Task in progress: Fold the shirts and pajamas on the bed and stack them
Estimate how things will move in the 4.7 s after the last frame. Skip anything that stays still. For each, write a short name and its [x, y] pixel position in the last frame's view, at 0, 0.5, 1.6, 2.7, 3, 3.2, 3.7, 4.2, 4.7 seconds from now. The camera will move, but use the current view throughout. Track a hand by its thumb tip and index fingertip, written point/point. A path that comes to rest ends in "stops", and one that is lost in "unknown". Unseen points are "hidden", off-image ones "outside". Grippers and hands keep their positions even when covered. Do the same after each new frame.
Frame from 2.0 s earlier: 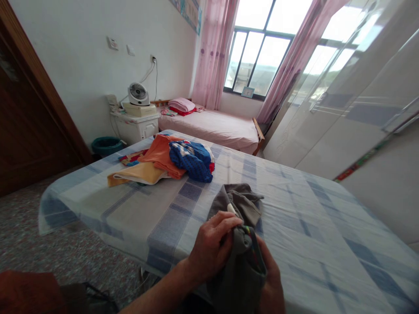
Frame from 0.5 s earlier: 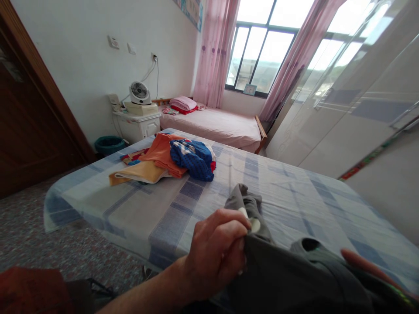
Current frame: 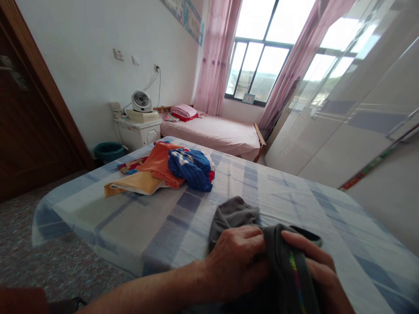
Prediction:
dark gray T-shirt with white print: [275, 257] [282, 214] [231, 200] [252, 229] [256, 217] [246, 218] [247, 223] [247, 222] [250, 210]
left hand: [274, 262]/[278, 264] [239, 150]/[246, 157] [199, 157]/[203, 157] [234, 189]/[232, 190] [230, 160]/[227, 161] [227, 175]/[227, 170] [220, 172]/[220, 167] [221, 169]/[222, 170] [226, 169]/[230, 166]
right hand: [303, 278]/[289, 264] [300, 193]/[307, 176] [287, 197]/[279, 198] [307, 225]/[296, 215] [309, 193]/[304, 186] [290, 196]/[290, 190] [303, 205]/[303, 200] [303, 204]/[303, 200] [302, 210]/[302, 214]

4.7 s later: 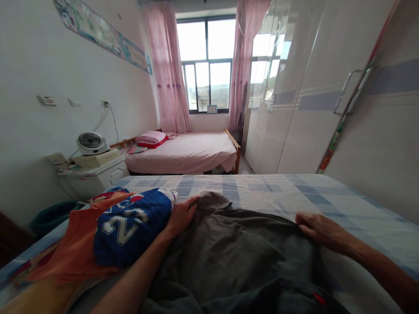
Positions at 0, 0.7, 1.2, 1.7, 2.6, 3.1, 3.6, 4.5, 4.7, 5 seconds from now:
dark gray T-shirt with white print: [239, 257] [229, 243] [234, 242] [250, 286] [246, 243] [262, 250] [266, 279] [263, 262] [258, 243] [258, 246]
left hand: [195, 205]/[200, 196] [187, 312]/[198, 262] [175, 260]/[183, 260] outside/[182, 308] [171, 262]/[171, 234] [166, 264]/[175, 254] [184, 277]/[191, 261] [201, 195]/[204, 194] [203, 185]/[204, 183] [209, 194]/[206, 187]
right hand: [298, 226]/[301, 230] [303, 260]/[291, 236] [309, 239]/[300, 234] outside [328, 269]/[319, 241] [388, 248]/[367, 224] [387, 303]/[359, 282] [297, 202]/[294, 203] [292, 193]/[289, 192] [291, 199]/[288, 199]

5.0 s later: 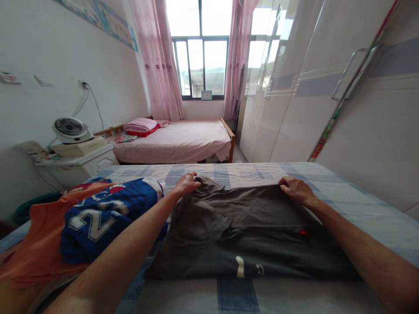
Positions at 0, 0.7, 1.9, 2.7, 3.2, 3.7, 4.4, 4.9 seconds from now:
dark gray T-shirt with white print: [247, 232] [239, 232] [245, 235] [243, 226] [249, 231] [251, 236] [260, 232] [248, 237]
left hand: [199, 183]/[197, 176] [199, 191]/[202, 185] [207, 178]/[209, 180] [177, 248]/[175, 240] [180, 249]/[184, 226] [170, 266]/[180, 247] [220, 215]/[225, 206] [200, 193]/[200, 186]
right hand: [282, 186]/[279, 187] [272, 206]/[271, 195] [274, 205]/[273, 194] [333, 246]/[330, 235] [344, 252]/[335, 247] unknown

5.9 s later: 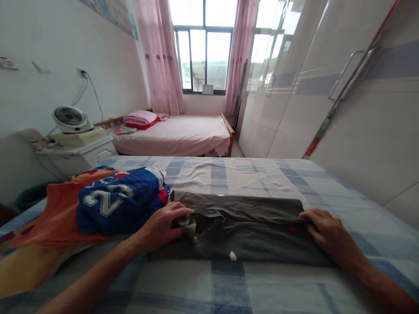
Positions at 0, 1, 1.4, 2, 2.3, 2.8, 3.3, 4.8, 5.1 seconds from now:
dark gray T-shirt with white print: [241, 229] [240, 228] [241, 228] [238, 227] [238, 228] [238, 229] [240, 228] [290, 234] [280, 233]
left hand: [182, 225]/[193, 216] [190, 206]/[189, 193] [202, 222]/[206, 205] [182, 222]/[186, 212] [177, 219]/[172, 224] [182, 218]/[170, 234] [189, 220]/[189, 208] [274, 259]/[274, 228] [269, 247]/[270, 225]
right hand: [308, 224]/[300, 220] [283, 206]/[282, 196] [284, 202]/[283, 191] [271, 210]/[266, 202] [275, 209]/[269, 202] [275, 209]/[269, 202] [276, 208]/[269, 202] [260, 219]/[249, 208] [269, 208]/[269, 196]

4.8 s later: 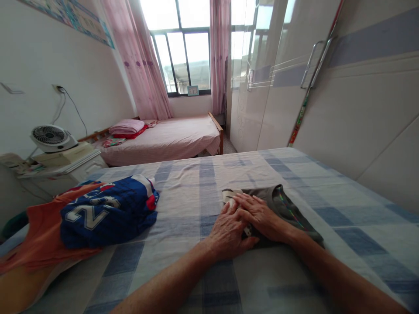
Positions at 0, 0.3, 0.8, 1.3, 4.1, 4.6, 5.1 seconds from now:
dark gray T-shirt with white print: [270, 218] [263, 217] [261, 214] [265, 215] [292, 188] stops
left hand: [259, 243]/[258, 215] [253, 233]/[254, 213] [224, 221]/[240, 215] [241, 230]/[249, 215] [202, 216]/[205, 206] [186, 189]/[184, 182] [185, 173]/[182, 168]
right hand: [244, 209]/[234, 200] [254, 198]/[254, 187] [257, 195]/[255, 188] [261, 191]/[257, 187] unknown

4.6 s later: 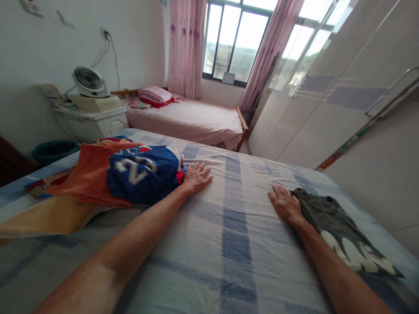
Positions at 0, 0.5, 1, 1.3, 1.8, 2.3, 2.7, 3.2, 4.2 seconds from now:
blue number 23 jersey: [145, 174] [145, 174] [145, 174] [145, 174] [145, 174] [160, 174] [212, 229] [207, 223] [227, 219]
left hand: [212, 178]/[210, 170] [212, 162]/[208, 155] [206, 150]/[205, 148] [210, 154]/[209, 150] [186, 197]/[187, 181] [155, 164]/[158, 167] [226, 235]/[232, 230] [186, 184]/[187, 181] [210, 217]/[212, 214]

